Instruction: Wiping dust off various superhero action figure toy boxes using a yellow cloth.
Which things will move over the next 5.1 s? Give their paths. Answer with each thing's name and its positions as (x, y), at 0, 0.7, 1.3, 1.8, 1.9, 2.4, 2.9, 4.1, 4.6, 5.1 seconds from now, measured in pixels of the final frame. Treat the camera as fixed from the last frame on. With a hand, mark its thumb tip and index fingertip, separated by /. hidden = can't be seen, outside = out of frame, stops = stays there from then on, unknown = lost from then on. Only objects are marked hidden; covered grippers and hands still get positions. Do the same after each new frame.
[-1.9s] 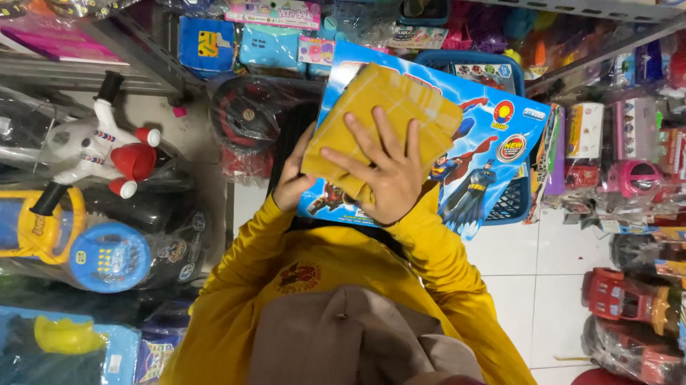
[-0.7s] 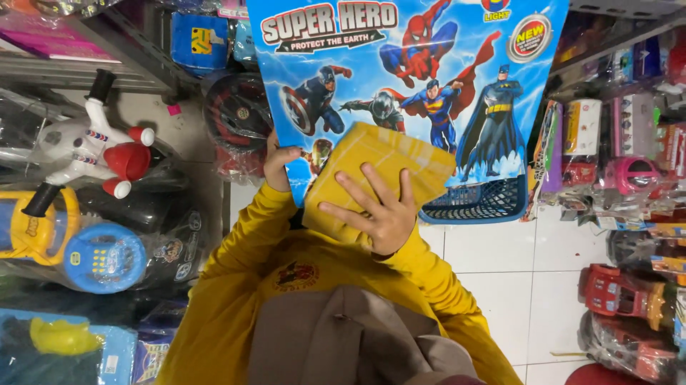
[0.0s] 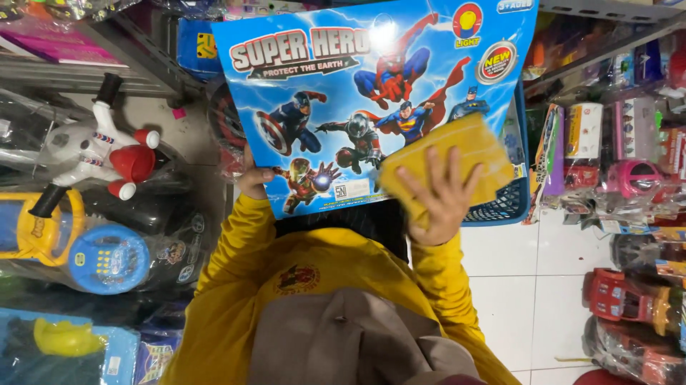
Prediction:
yellow cloth: (450, 166) (449, 153) (422, 159) (483, 120) (458, 127) (405, 103) (361, 167) (433, 152) (454, 113) (505, 110)
blue Super Hero toy box: (375, 107) (396, 131) (400, 148) (396, 152) (396, 151) (422, 159) (414, 107) (396, 127) (400, 150) (381, 128)
left hand: (266, 171)/(274, 130) (281, 184)/(299, 152) (285, 190)/(299, 154) (295, 193)/(319, 157) (298, 190)/(324, 157) (322, 191)/(343, 164) (295, 159)/(311, 134) (276, 176)/(288, 142) (301, 188)/(328, 145) (270, 179)/(286, 146)
right hand: (407, 199)/(399, 166) (405, 180)/(398, 149) (373, 202)/(362, 167) (435, 140)/(442, 96) (411, 163)/(411, 105) (346, 152)/(338, 115) (346, 206)/(311, 181) (405, 184)/(398, 147) (400, 155)/(388, 115) (454, 146)/(462, 90)

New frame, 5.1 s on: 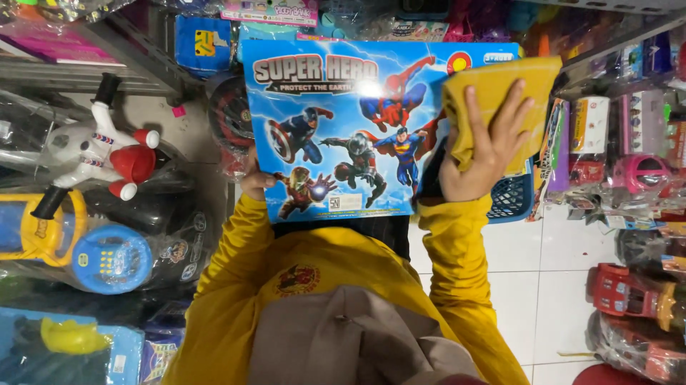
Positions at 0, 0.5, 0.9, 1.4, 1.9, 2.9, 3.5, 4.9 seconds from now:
yellow cloth: (499, 109) (496, 185) (508, 199) (488, 242) (431, 209) (502, 182) (526, 152) (462, 122)
blue Super Hero toy box: (377, 128) (376, 120) (411, 110) (428, 110) (372, 112) (409, 119) (397, 111) (378, 124)
left hand: (267, 181)/(283, 148) (258, 161)/(265, 138) (285, 124)/(269, 87) (306, 93)/(319, 51) (314, 114)/(333, 79) (268, 128)/(313, 111) (300, 177)/(280, 108) (264, 189)/(265, 101)
right hand: (450, 145)/(456, 90) (493, 186)/(472, 165) (469, 201)/(497, 168) (472, 220)/(482, 208) (417, 237)/(418, 232) (494, 166)/(480, 164) (487, 185)/(514, 165) (404, 157)/(405, 118)

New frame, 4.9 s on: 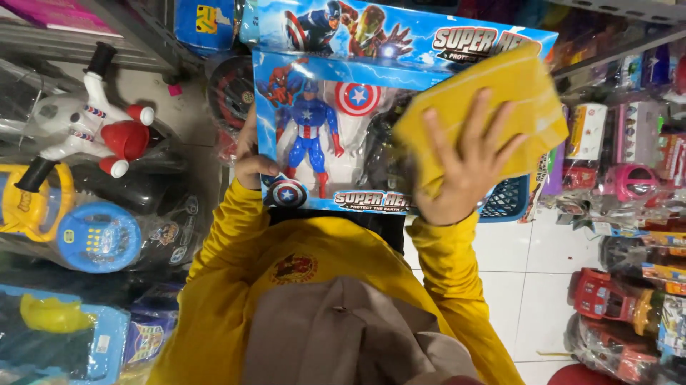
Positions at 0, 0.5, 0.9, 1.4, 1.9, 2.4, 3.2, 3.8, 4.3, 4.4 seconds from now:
yellow cloth: (485, 118) (475, 160) (430, 177) (424, 182) (430, 184) (475, 145) (400, 110) (371, 163) (431, 169) (441, 163)
blue Super Hero toy box: (394, 112) (392, 113) (387, 107) (376, 107) (368, 108) (396, 131) (434, 141) (410, 89) (386, 97) (382, 100)
left hand: (272, 170)/(279, 78) (273, 174)/(281, 87) (270, 171)/(277, 85) (267, 171)/(272, 83) (261, 167)/(264, 85) (284, 180)/(298, 100) (328, 170)/(341, 106) (291, 147)/(296, 62) (271, 162)/(271, 76) (271, 165)/(271, 76)
right hand: (419, 149)/(425, 108) (410, 194)/(419, 155) (388, 208)/(394, 177) (398, 210)/(394, 180) (396, 219)/(396, 184) (428, 178)/(427, 139) (345, 172)/(329, 120) (364, 203)/(322, 186) (396, 207)/(388, 170) (407, 205)/(398, 169)

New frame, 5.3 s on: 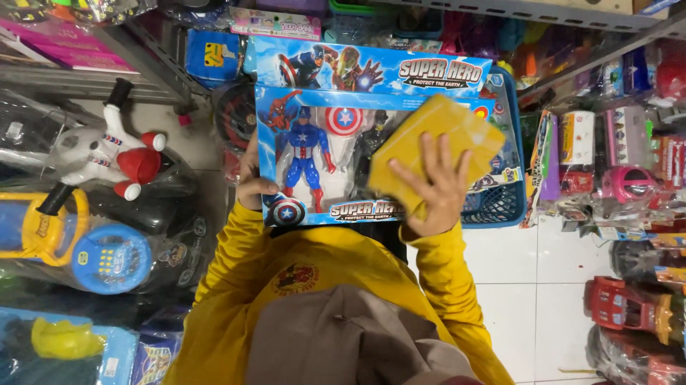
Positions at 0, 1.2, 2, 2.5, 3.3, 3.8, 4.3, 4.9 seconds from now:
yellow cloth: (437, 150) (412, 126) (382, 112) (395, 151) (415, 183) (399, 176) (481, 150) (469, 158)
blue Super Hero toy box: (370, 130) (381, 133) (410, 146) (375, 118) (371, 103) (373, 107) (332, 97) (328, 91)
left hand: (272, 188)/(276, 112) (284, 185)/(291, 111) (304, 188)/(317, 119) (276, 176)/(279, 99) (279, 160)/(281, 97) (283, 169)/(273, 105) (247, 178)/(237, 112) (259, 182)/(239, 106)
right hand: (403, 192)/(395, 158) (367, 162)/(362, 127) (343, 159)/(332, 117) (363, 199)/(341, 170) (358, 206)/(364, 190) (362, 209)/(368, 184) (474, 161)/(488, 147) (422, 165)/(438, 141)

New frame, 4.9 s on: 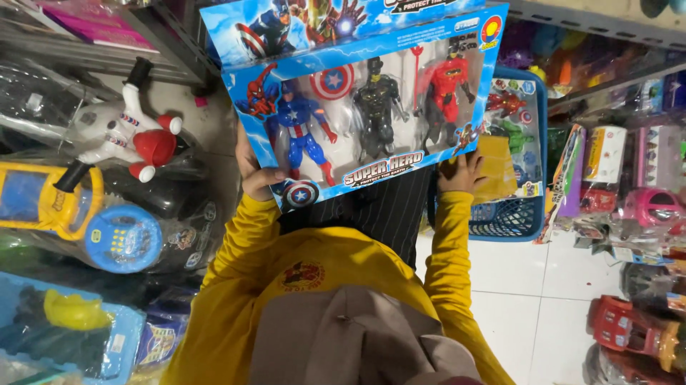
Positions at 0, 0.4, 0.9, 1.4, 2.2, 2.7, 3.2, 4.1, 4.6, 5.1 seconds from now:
yellow cloth: (491, 169) (459, 156) stops
blue Super Hero toy box: (359, 91) (374, 68) (402, 14) outside outside outside outside outside outside hidden
left hand: (279, 177)/(266, 98) (314, 167)/(283, 95) (391, 113)/(362, 51) (435, 46)/outside outside outside outside outside outside unknown
right hand: (441, 171)/(461, 148) (428, 152)/(465, 114) (430, 57)/(463, 21) outside unknown

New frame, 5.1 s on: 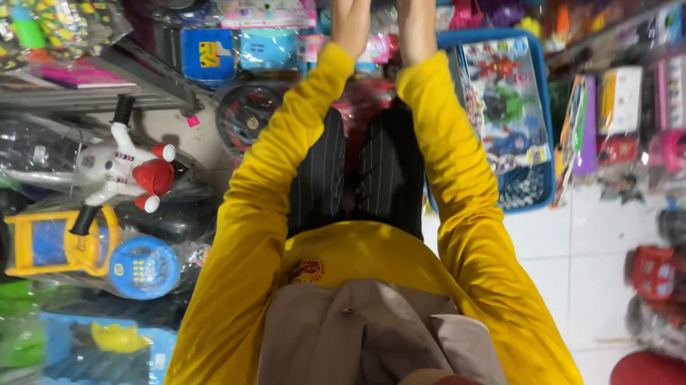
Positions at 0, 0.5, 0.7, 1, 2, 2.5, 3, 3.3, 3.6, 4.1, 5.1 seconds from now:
yellow cloth: (410, 161) (410, 161) (410, 161) (410, 161) (410, 161) (449, 196) (490, 233) (485, 209) (494, 209) (473, 219) (480, 228)
silver action figure box with Hulk: (502, 103) (502, 103) (502, 103) (500, 127) (490, 129) (458, 164) (399, 204) (372, 207) (362, 214) (353, 256) (348, 248)

